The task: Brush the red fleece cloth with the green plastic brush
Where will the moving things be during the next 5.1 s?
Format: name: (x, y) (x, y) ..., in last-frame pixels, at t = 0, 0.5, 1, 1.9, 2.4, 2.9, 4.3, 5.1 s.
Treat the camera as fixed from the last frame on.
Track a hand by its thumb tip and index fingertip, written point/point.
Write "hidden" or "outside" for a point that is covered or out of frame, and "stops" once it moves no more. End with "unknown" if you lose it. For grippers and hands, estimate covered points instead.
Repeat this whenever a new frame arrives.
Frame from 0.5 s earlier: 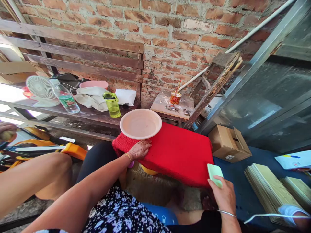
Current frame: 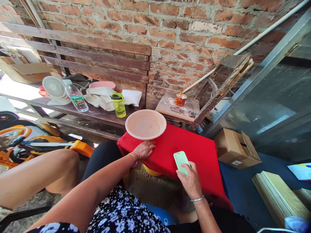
green plastic brush: (182, 162) (216, 169) (177, 158) (173, 155) (205, 160) (183, 156) (221, 167) (217, 166)
right hand: (180, 169)/(181, 166) (206, 170)/(210, 171) (174, 164)/(176, 161) (170, 161)/(171, 157) (199, 163)/(201, 163) (180, 161)/(181, 158) (212, 166)/(216, 167) (210, 167)/(212, 167)

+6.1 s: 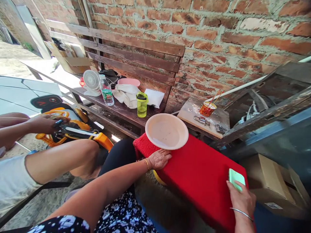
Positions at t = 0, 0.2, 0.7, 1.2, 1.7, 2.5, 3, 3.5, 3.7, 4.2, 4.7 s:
green plastic brush: (220, 173) (224, 173) (195, 157) (206, 164) (195, 161) (189, 155) (207, 158) (221, 161) (195, 144) (228, 157) (275, 204)

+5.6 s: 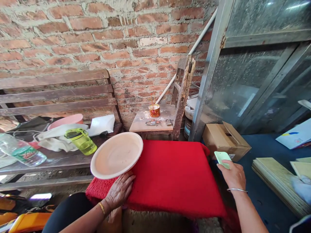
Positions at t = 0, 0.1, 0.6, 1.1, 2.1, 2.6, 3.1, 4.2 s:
green plastic brush: (224, 160) (217, 159) (215, 159) (170, 152) (161, 142) (190, 151) (147, 156) (185, 163)
right hand: (218, 163)/(220, 162) (213, 163)/(214, 161) (211, 164)/(212, 161) (167, 158)/(170, 156) (158, 147)/(160, 145) (185, 155)/(188, 155) (143, 161)/(146, 159) (180, 168)/(185, 166)

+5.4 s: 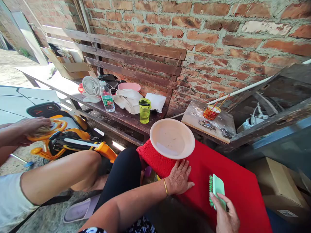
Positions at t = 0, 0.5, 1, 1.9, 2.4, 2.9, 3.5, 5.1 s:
green plastic brush: (218, 192) (216, 192) (218, 193) (217, 192) (217, 193) (217, 194) (216, 194) (236, 205)
left hand: (195, 185)/(191, 168) (203, 189)/(196, 170) (202, 195)/(199, 175) (204, 213)/(199, 185) (203, 221)/(198, 188) (196, 223)/(193, 191) (196, 211)/(192, 184) outside
right hand: (213, 192)/(216, 193) (213, 193)/(214, 193) (215, 194)/(215, 194) (214, 195)/(214, 193) (215, 195)/(214, 194) (216, 196)/(214, 194) (214, 196)/(213, 193) (231, 208)/(234, 210)

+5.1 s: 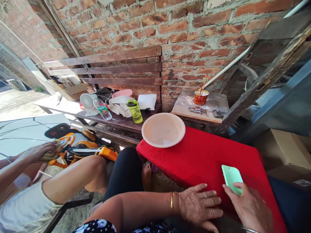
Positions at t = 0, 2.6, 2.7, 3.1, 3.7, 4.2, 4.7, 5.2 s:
green plastic brush: (233, 179) (208, 179) (200, 169) (188, 153) (205, 155) (202, 156) (291, 200) (216, 176)
left hand: outside/(221, 211) (166, 154)/(167, 158) (166, 154)/(167, 158) (166, 154)/(168, 156) (166, 154)/(168, 156) (170, 159)/(172, 159) (170, 159)/(172, 156) (170, 159)/(173, 155)
right hand: (226, 183)/(233, 185) (200, 178)/(208, 188) unknown

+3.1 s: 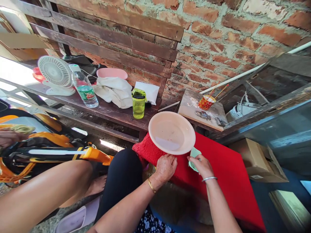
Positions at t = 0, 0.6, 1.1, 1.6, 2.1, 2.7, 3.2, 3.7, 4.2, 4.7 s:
green plastic brush: (195, 159) (210, 161) (206, 162) (264, 196) (218, 180) (211, 191) (281, 231) (265, 219) (268, 215) (258, 197)
left hand: (173, 159)/(175, 161) (174, 159)/(175, 161) (177, 164)/(178, 164) stops
right hand: (188, 156)/(193, 162) (202, 158)/(206, 165) (201, 163)/(205, 166) (254, 189)/(259, 196) (217, 189)/(217, 184) (214, 203)/(212, 195) (277, 228)/(275, 226) (264, 219)/(259, 215) (264, 214)/(262, 212) (255, 200)/(254, 196)

